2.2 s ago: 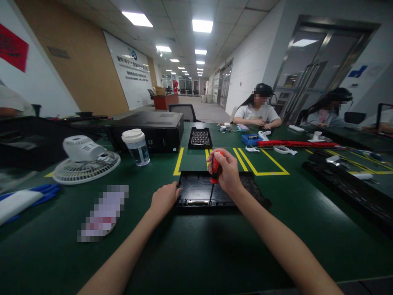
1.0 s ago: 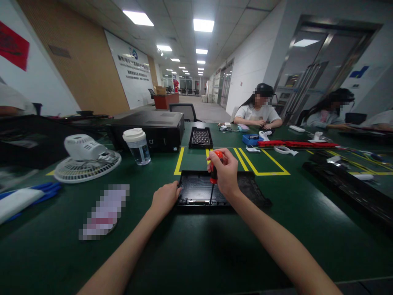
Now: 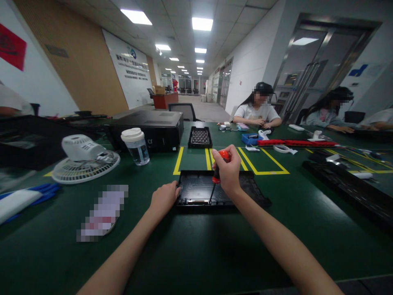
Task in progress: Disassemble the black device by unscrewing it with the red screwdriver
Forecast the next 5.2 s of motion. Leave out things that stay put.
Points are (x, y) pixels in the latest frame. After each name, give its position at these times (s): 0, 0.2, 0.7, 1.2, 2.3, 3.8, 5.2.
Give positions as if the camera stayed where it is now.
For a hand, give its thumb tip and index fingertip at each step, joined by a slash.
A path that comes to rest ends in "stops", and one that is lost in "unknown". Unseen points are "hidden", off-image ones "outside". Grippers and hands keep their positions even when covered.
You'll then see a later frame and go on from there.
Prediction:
right hand: (215, 151)/(223, 157) (215, 151)/(222, 157) (210, 151)/(221, 158) (228, 150)/(219, 155) (223, 148)/(219, 153) (211, 152)/(211, 162) (214, 148)/(211, 156)

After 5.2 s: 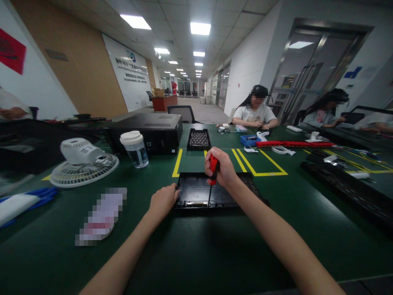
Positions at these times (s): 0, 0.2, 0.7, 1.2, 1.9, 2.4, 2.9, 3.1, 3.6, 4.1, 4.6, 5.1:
right hand: (212, 151)/(210, 158) (212, 150)/(209, 159) (212, 149)/(209, 158) (216, 150)/(212, 158) (217, 151)/(213, 159) (223, 153)/(210, 158) (222, 152)/(214, 158) (222, 153)/(214, 158) (208, 148)/(203, 157) (208, 150)/(205, 163) (213, 150)/(210, 162) (213, 154)/(208, 164)

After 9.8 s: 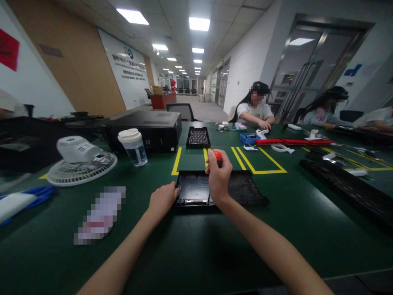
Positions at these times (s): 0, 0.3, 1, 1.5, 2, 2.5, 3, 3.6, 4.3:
right hand: (211, 153)/(209, 156) (219, 152)/(210, 156) (222, 155)/(213, 157) (213, 150)/(208, 154) (209, 150)/(206, 159) (212, 155)/(208, 161) (211, 154)/(206, 159) (209, 152)/(206, 156) (211, 151)/(209, 155)

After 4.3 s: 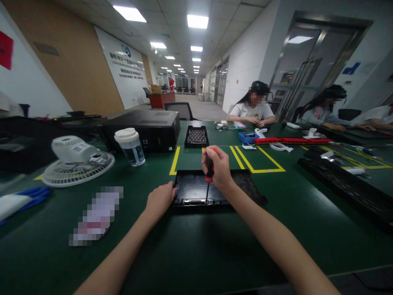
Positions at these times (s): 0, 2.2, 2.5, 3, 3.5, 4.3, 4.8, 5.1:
right hand: (208, 150)/(206, 154) (212, 151)/(203, 151) (216, 149)/(207, 151) (219, 151)/(210, 154) (208, 150)/(204, 152) (210, 151)/(207, 162) (211, 153)/(207, 163) (214, 151)/(209, 160)

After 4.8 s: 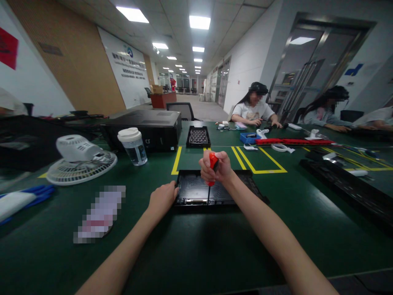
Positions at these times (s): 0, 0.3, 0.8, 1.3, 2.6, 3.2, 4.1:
right hand: (215, 153)/(211, 163) (217, 152)/(212, 160) (217, 152)/(211, 158) (217, 152)/(211, 156) (220, 152)/(216, 154) (213, 153)/(210, 155) (218, 149)/(213, 154)

